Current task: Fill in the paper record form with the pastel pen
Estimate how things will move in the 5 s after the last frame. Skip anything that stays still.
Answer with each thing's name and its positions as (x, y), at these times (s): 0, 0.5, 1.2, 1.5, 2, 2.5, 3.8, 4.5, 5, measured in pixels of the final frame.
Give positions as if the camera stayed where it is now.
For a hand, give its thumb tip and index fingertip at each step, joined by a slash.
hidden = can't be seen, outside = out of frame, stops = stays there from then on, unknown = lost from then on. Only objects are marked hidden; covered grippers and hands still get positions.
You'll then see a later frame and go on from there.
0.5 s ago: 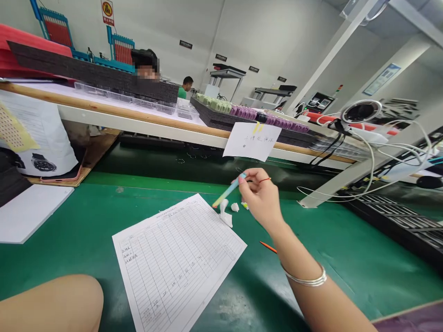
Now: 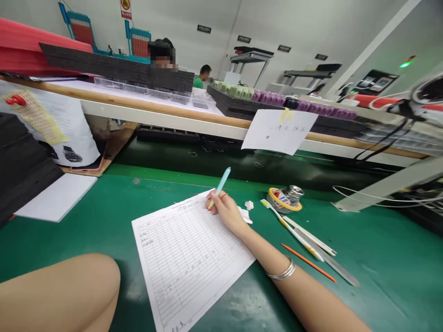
paper record form: (190, 258) (190, 258) (188, 249) (188, 245) (192, 244) (197, 245) (197, 243) (197, 243) (186, 238)
pastel blue-yellow pen: (219, 188) (257, 180) (216, 196) (219, 196) (212, 204) (203, 220) (202, 223) (216, 212) (226, 225)
right hand: (212, 190)/(211, 200) (245, 181)/(243, 180) (211, 207)/(207, 193) (215, 204)/(210, 198) (209, 216)/(207, 213) (201, 224)/(199, 219) (215, 207)/(204, 217) (211, 203)/(219, 213) (200, 217)/(209, 225)

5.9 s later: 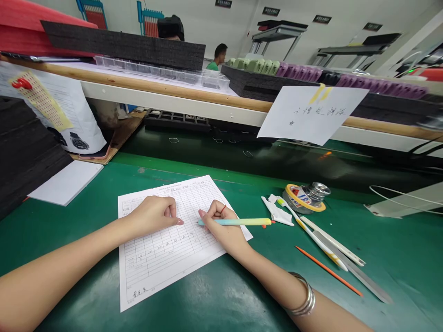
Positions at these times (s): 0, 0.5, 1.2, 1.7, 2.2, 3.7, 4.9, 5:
paper record form: (177, 237) (177, 236) (175, 236) (175, 236) (176, 235) (187, 235) stops
pastel blue-yellow pen: (235, 222) (230, 220) (232, 219) (231, 219) (231, 219) (239, 215) (235, 265) (238, 255)
left hand: (183, 222)/(171, 219) (184, 222)/(171, 219) (184, 222)/(171, 219) (184, 222)/(171, 219) (184, 222)/(172, 219) (166, 200)/(165, 198) (168, 205)/(171, 196) (168, 205)/(171, 193)
right hand: (199, 211)/(212, 220) (199, 216)/(213, 226) (200, 214)/(215, 224) (199, 216)/(215, 226) (201, 215)/(217, 225) (204, 207)/(218, 220) (202, 226)/(198, 226) (202, 218)/(200, 218)

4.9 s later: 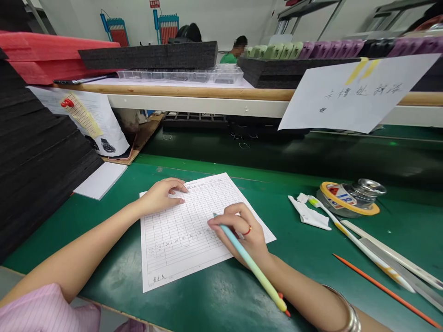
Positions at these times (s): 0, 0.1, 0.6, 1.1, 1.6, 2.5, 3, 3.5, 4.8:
paper record form: (197, 228) (197, 228) (198, 229) (199, 230) (198, 231) (197, 231) (200, 231) (197, 236) (193, 239)
pastel blue-yellow pen: (251, 263) (254, 254) (258, 246) (267, 229) (264, 221) (263, 219) (262, 219) (261, 220) (256, 221)
left hand: (184, 201)/(187, 193) (184, 201)/(187, 190) (184, 200)/(185, 187) (178, 185)/(182, 192) (178, 179)/(178, 183) (176, 178)/(180, 180) (177, 181)/(178, 186) (181, 189)/(180, 188) (186, 196)/(176, 193)
right hand: (216, 222)/(212, 222) (217, 215)/(215, 214) (216, 212)/(216, 211) (219, 201)/(222, 205) (218, 205)/(221, 211) (219, 204)/(222, 211) (218, 205)/(221, 212) (216, 205)/(219, 212) (213, 211)/(214, 215)

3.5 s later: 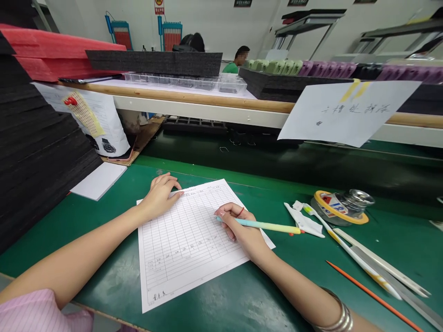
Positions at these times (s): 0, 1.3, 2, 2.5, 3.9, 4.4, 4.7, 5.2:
paper record form: (195, 240) (192, 243) (192, 242) (191, 239) (200, 260) (204, 258) (203, 261) (200, 273)
pastel blue-yellow pen: (260, 225) (255, 227) (253, 234) (253, 238) (234, 253) (233, 233) (229, 236) (225, 245)
left hand: (181, 192)/(180, 191) (185, 199)/(176, 196) (184, 196)/(183, 195) (182, 190)/(182, 192) (190, 200)/(198, 202) (193, 201)/(188, 202) (195, 202)/(191, 198) (200, 214)/(196, 213)
right hand: (217, 209)/(219, 216) (214, 215)/(214, 219) (211, 220)/(209, 222) (212, 219)/(208, 220) (216, 221)/(209, 209) (223, 207)/(214, 201) (218, 212)/(208, 200) (210, 220)/(202, 212)

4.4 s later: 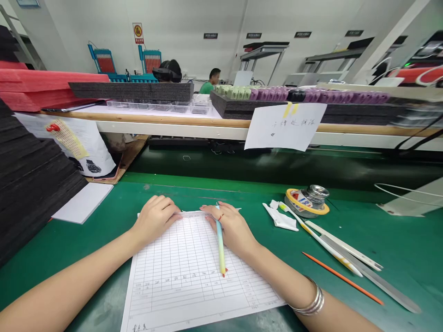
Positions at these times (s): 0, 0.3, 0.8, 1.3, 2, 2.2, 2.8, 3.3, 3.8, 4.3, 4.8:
paper record form: (195, 269) (195, 273) (193, 285) (192, 287) (187, 284) (190, 282) (191, 273) (189, 278) (191, 278) (194, 274) (194, 273)
pastel blue-yellow pen: (220, 240) (217, 243) (214, 253) (213, 254) (214, 254) (214, 253) (220, 254) (217, 257) (218, 258) (222, 260) (223, 259)
left hand: (181, 213)/(177, 214) (183, 214)/(179, 210) (189, 225)/(185, 224) (189, 227)/(185, 225) (188, 219)/(185, 226) (187, 222)/(186, 222) (179, 218)/(189, 217) (185, 222)/(189, 223) (184, 224)/(186, 225) (181, 222)/(190, 224) (185, 222)/(192, 222)
right hand: (209, 215)/(200, 211) (205, 221)/(195, 210) (198, 230)/(190, 223) (200, 229)/(191, 223) (200, 226)/(194, 223) (204, 223)/(197, 224) (203, 222)/(201, 227) (199, 225)/(198, 226) (198, 227)/(194, 226) (198, 226)/(194, 222) (198, 229)/(193, 226)

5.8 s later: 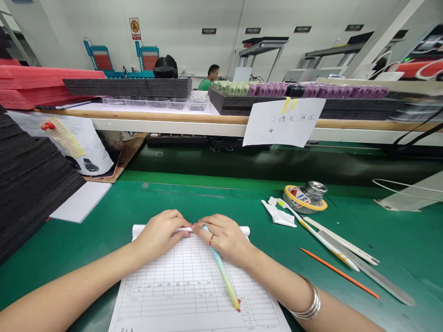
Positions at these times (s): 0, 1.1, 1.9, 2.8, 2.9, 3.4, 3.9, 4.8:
paper record form: (194, 280) (192, 276) (190, 269) (192, 266) (192, 263) (191, 262) (186, 258) (186, 258)
pastel blue-yellow pen: (222, 268) (222, 265) (221, 261) (222, 265) (222, 264) (209, 243) (198, 216) (194, 227)
left hand: (188, 231)/(191, 230) (185, 225)/(185, 228) (188, 223)/(191, 220) (182, 218)/(192, 207) (182, 218)/(192, 207) (181, 219)/(194, 205) (188, 226)/(199, 219) (187, 230)/(182, 234)
right hand: (199, 229)/(194, 230) (198, 230)/(193, 230) (195, 231)/(192, 225) (198, 231)/(193, 231) (198, 231)/(192, 231) (202, 218)/(199, 205) (205, 214)/(203, 197) (195, 239)/(184, 222)

